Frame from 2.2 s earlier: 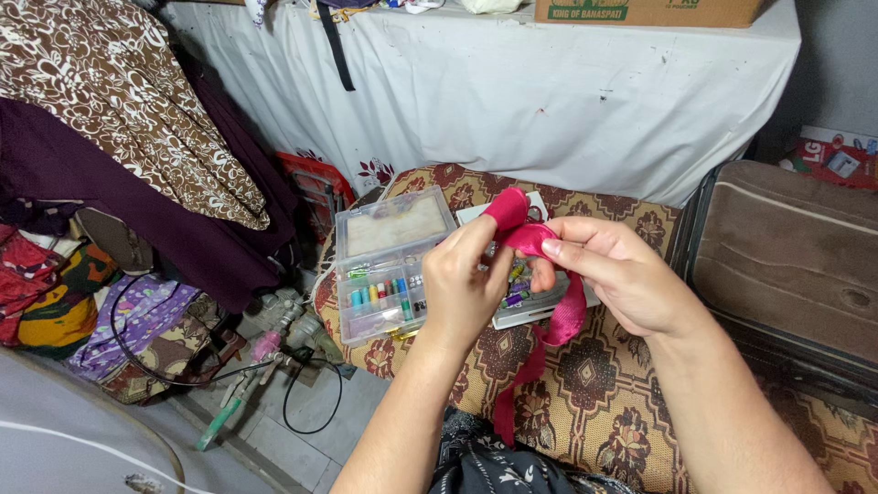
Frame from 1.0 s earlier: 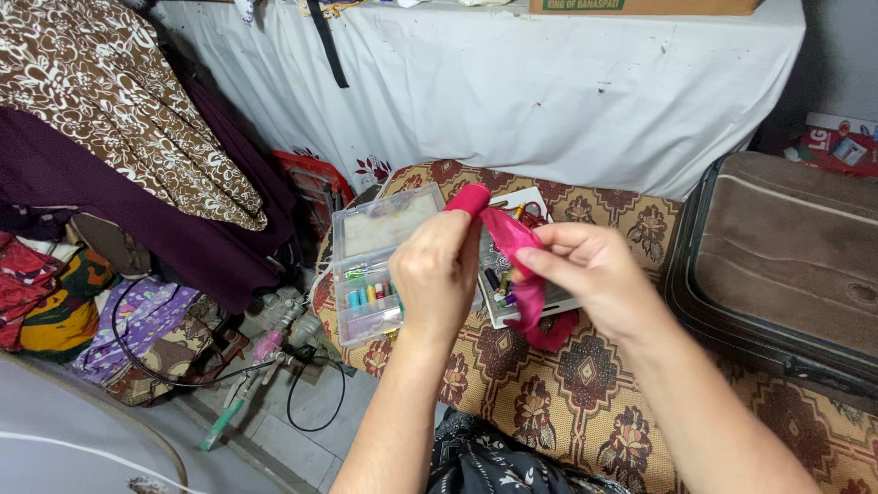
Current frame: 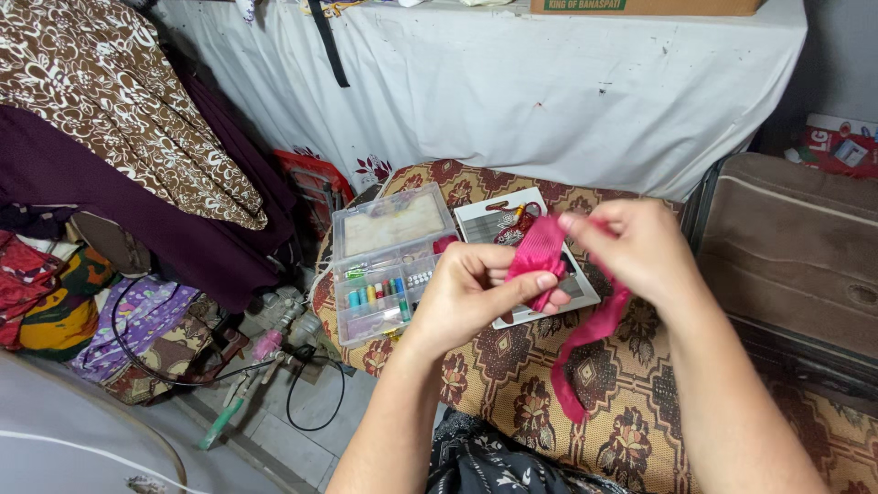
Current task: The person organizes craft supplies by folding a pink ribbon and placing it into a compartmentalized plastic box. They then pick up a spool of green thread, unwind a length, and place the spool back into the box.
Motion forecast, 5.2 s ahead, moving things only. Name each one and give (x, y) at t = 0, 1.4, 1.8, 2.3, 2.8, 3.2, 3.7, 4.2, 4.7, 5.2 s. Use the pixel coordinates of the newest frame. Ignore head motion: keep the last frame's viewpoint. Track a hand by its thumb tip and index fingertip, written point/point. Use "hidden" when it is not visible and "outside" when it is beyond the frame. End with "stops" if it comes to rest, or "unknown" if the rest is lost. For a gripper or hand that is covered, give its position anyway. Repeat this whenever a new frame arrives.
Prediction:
pink satin ribbon: (542, 252) (520, 235) (539, 242) (549, 234) (523, 252) (538, 272) (514, 266) (520, 266) (515, 238) (516, 226)
left hand: (544, 280)/(555, 272) (501, 238)/(513, 189) (524, 251)/(524, 222) (540, 262)/(546, 260) (502, 239)/(525, 253) (520, 268)/(534, 297) (502, 235)/(525, 257) (512, 239)/(534, 260) (511, 246)/(529, 218) (506, 243)/(519, 190)
right hand: (568, 220)/(577, 229) (545, 247)/(523, 259) (559, 245)/(530, 252) (641, 175)/(561, 182) (565, 229)/(558, 221) (607, 187)/(605, 181) (542, 261)/(519, 225) (555, 236)/(529, 219) (531, 265)/(522, 267) (539, 258)/(513, 256)

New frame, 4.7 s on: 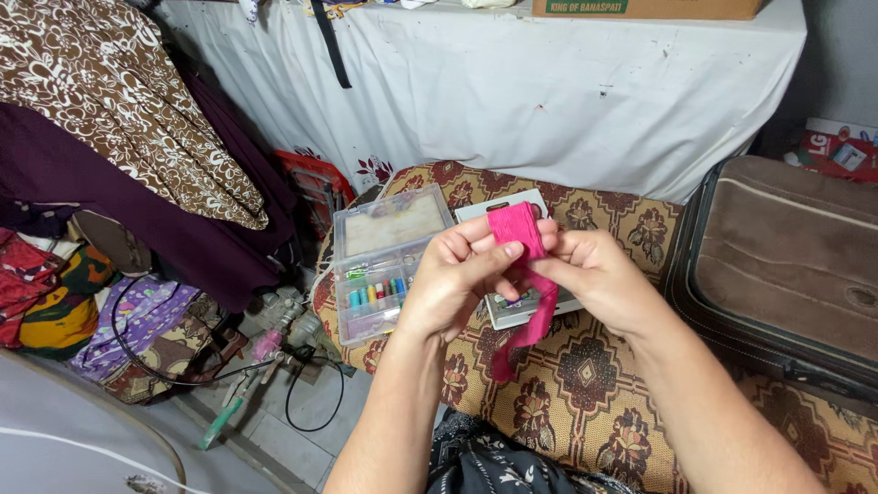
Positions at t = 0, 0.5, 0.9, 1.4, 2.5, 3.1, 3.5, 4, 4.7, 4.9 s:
pink satin ribbon: (519, 239) (519, 227) (517, 223) (523, 233) (543, 250) (492, 237) (499, 243) (514, 255) (510, 229) (514, 226)
left hand: (515, 246)/(533, 219) (510, 244)/(523, 191) (494, 256)/(514, 182) (512, 249)/(516, 218) (519, 255)/(537, 270) (473, 215)/(505, 232) (480, 217)/(511, 229) (490, 227)/(521, 246) (485, 251)/(516, 199) (495, 254)/(518, 193)
right hand: (534, 265)/(524, 267) (541, 258)/(515, 256) (545, 257)/(522, 253) (555, 270)/(540, 276) (626, 231)/(572, 165) (578, 213)/(543, 221) (538, 269)/(521, 217) (552, 238)/(534, 220) (540, 256)/(525, 265) (541, 255)/(524, 262)

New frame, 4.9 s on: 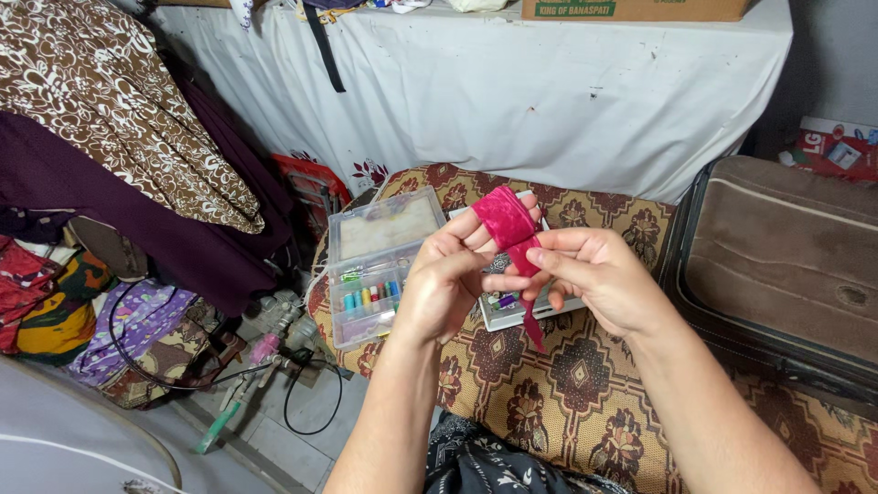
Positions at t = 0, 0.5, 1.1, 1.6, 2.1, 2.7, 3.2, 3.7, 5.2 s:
pink satin ribbon: (508, 226) (513, 228) (517, 229) (537, 217) (576, 201) (537, 223) (509, 228) (510, 240) (502, 220)
left hand: (488, 255)/(511, 194) (490, 268)/(515, 193) (521, 251)/(517, 219) (535, 235)/(531, 214) (559, 222)/(564, 209) (525, 225)/(551, 225) (496, 219)/(525, 214) (495, 237)/(522, 244) (475, 254)/(504, 179)
right hand: (535, 255)/(519, 262) (551, 254)/(533, 259) (567, 239)/(543, 243) (614, 201)/(581, 205) (667, 174)/(643, 172) (574, 207)/(550, 138) (538, 257)/(516, 193) (563, 196)/(541, 179) (534, 262)/(512, 253)

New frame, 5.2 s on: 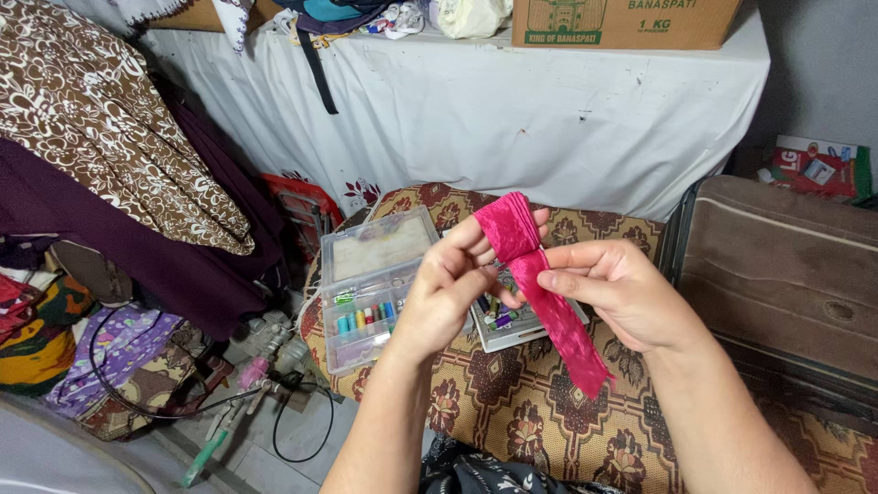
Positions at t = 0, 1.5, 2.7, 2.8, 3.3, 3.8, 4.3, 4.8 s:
pink satin ribbon: (516, 240) (534, 238) (507, 240) (508, 239) (525, 257) (527, 260) (515, 254) (507, 254)
left hand: (491, 273)/(519, 202) (533, 255)/(536, 260) (489, 227)/(520, 214) (493, 231)/(522, 216) (510, 252)/(534, 246) (515, 263)/(540, 250) (508, 255)/(529, 253) (493, 254)/(514, 260)
right hand: (546, 280)/(524, 272) (607, 236)/(559, 216) (538, 267)/(526, 247) (544, 266)/(529, 252) (578, 257)/(554, 260) (564, 273)/(543, 258) (543, 267)/(528, 259) (535, 269)/(523, 265)

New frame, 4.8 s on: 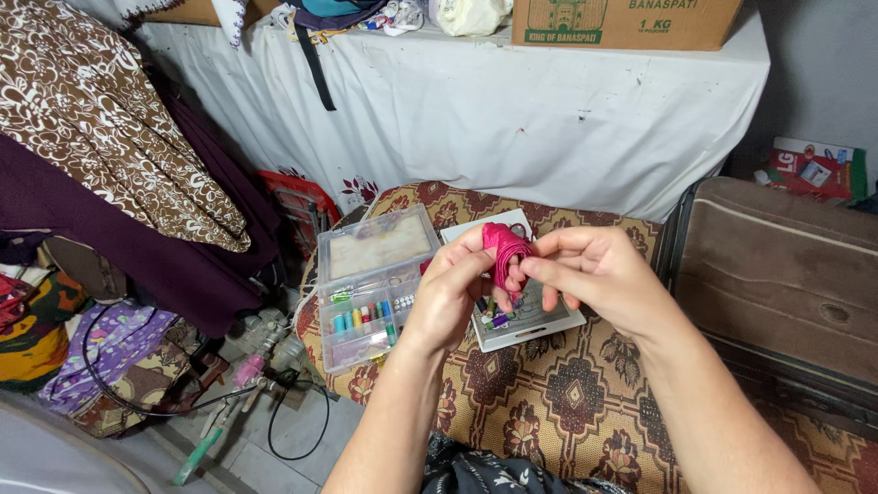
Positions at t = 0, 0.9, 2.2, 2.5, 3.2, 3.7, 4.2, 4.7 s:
pink satin ribbon: (505, 251) (512, 265) (502, 267) (476, 266) (412, 248) (404, 270) (412, 296) (411, 294)
left hand: (491, 252)/(512, 257) (488, 264)/(523, 252) (493, 259)/(505, 258) (462, 254)/(475, 253) (384, 235)/(387, 225) (385, 266)/(386, 258) (398, 293)/(398, 292) (400, 292)/(398, 291)
right hand: (532, 267)/(521, 263) (542, 270)/(518, 238) (521, 259)/(501, 246) (486, 255)/(470, 242) (412, 236)/(405, 229) (404, 256)/(394, 250) (414, 276)/(409, 268) (414, 283)/(408, 274)

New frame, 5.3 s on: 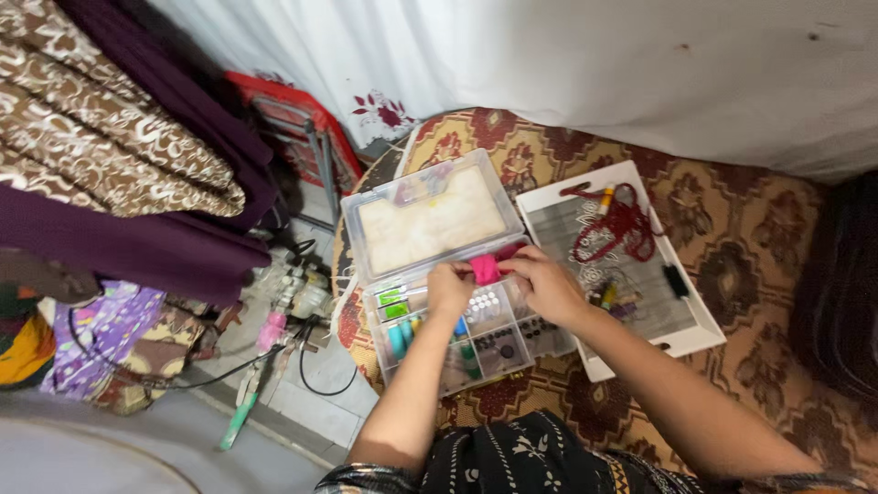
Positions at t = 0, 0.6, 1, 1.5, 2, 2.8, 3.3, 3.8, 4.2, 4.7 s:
pink satin ribbon: (484, 269) (512, 266) (494, 271) stops
left hand: (471, 273)/(470, 268) (529, 264)/(528, 260) (575, 319)/(576, 309) (551, 351)/(549, 332) (453, 330)/(424, 308) (454, 335)/(424, 310) stops
right hand: (520, 279)/(503, 265) (675, 281)/(669, 267) (709, 300)/(704, 290) (605, 344)/(601, 335) (603, 330)/(596, 323) (587, 333)/(585, 330) (591, 316)/(586, 306) (534, 343)/(527, 336) (510, 357)/(512, 357) (509, 363)/(506, 362)

